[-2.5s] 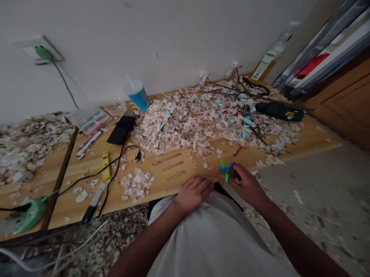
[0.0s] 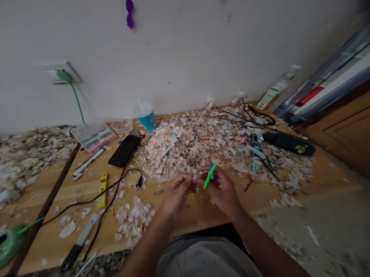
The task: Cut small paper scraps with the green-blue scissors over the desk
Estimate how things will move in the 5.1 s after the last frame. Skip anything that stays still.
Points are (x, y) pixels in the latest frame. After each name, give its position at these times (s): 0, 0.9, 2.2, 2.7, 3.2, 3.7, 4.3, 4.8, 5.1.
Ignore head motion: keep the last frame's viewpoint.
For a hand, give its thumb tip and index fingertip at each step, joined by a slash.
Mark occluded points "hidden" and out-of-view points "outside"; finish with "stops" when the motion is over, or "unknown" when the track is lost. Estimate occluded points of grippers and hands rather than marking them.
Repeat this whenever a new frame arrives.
green-blue scissors: (210, 175) (198, 181) (198, 170) (197, 169) (196, 169) (195, 169) (196, 168) (196, 169) (198, 171)
small pale paper scrap: (196, 178) (186, 167) hidden hidden hidden hidden hidden hidden hidden
left hand: (191, 178)/(192, 183) (183, 165)/(182, 163) (112, 144)/(110, 143) (132, 145)/(125, 143) (134, 148)/(123, 139) (135, 149)/(123, 137) (141, 156)/(141, 156) (138, 156)/(139, 158) (169, 162)/(170, 165)
right hand: (199, 180)/(202, 171) (195, 177)/(192, 168) (199, 173)/(197, 165) (199, 173)/(196, 163) (197, 173)/(195, 165) (198, 173)/(196, 168) (199, 173)/(197, 167) (198, 172)/(196, 166) (196, 175)/(194, 166)

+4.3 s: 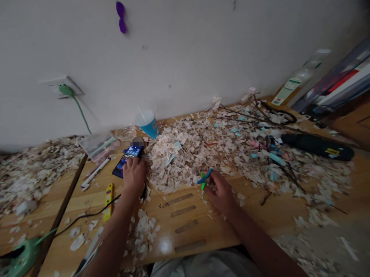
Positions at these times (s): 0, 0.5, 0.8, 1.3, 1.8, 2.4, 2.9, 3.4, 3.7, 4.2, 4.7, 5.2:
green-blue scissors: (203, 179) (204, 180) (206, 183) (218, 182) (217, 183) (219, 178) (217, 177) (214, 180) (216, 179) (219, 177) stops
left hand: (145, 166)/(145, 164) (142, 167)/(143, 167) (173, 176)/(174, 177) (204, 179)/(202, 181) (203, 178)/(202, 183) (199, 176)/(200, 180) (203, 184)/(207, 172) (199, 177)/(203, 172) (184, 175)/(185, 167) (123, 158)/(123, 153) (132, 156)/(129, 153) (129, 155)/(128, 153)
right hand: (207, 184)/(204, 179) (206, 184)/(203, 177) (204, 187)/(201, 177) (208, 180)/(209, 173) (205, 183)/(208, 172) (206, 179)/(209, 170) (207, 178)/(210, 169) (204, 180)/(206, 171) (209, 177)/(211, 170) stops

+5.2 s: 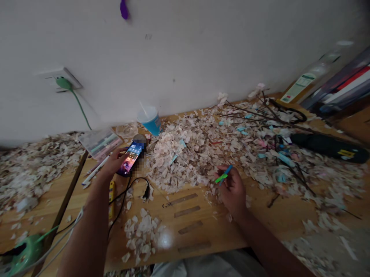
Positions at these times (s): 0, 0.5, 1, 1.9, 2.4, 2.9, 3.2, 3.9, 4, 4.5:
green-blue scissors: (224, 175) (226, 178) (218, 182) (206, 177) stops
small pale paper scrap: hidden hidden (210, 178) (190, 169) (193, 174) stops
left hand: (130, 153)/(129, 150) (179, 189)/(186, 185) (207, 179)/(211, 174) (192, 170)/(187, 173) (196, 173)/(191, 172) (198, 173)/(192, 171) stops
right hand: (216, 177)/(219, 169) (218, 177)/(220, 170) (217, 180)/(214, 172) (205, 185)/(208, 170) (206, 186)/(205, 173) stops

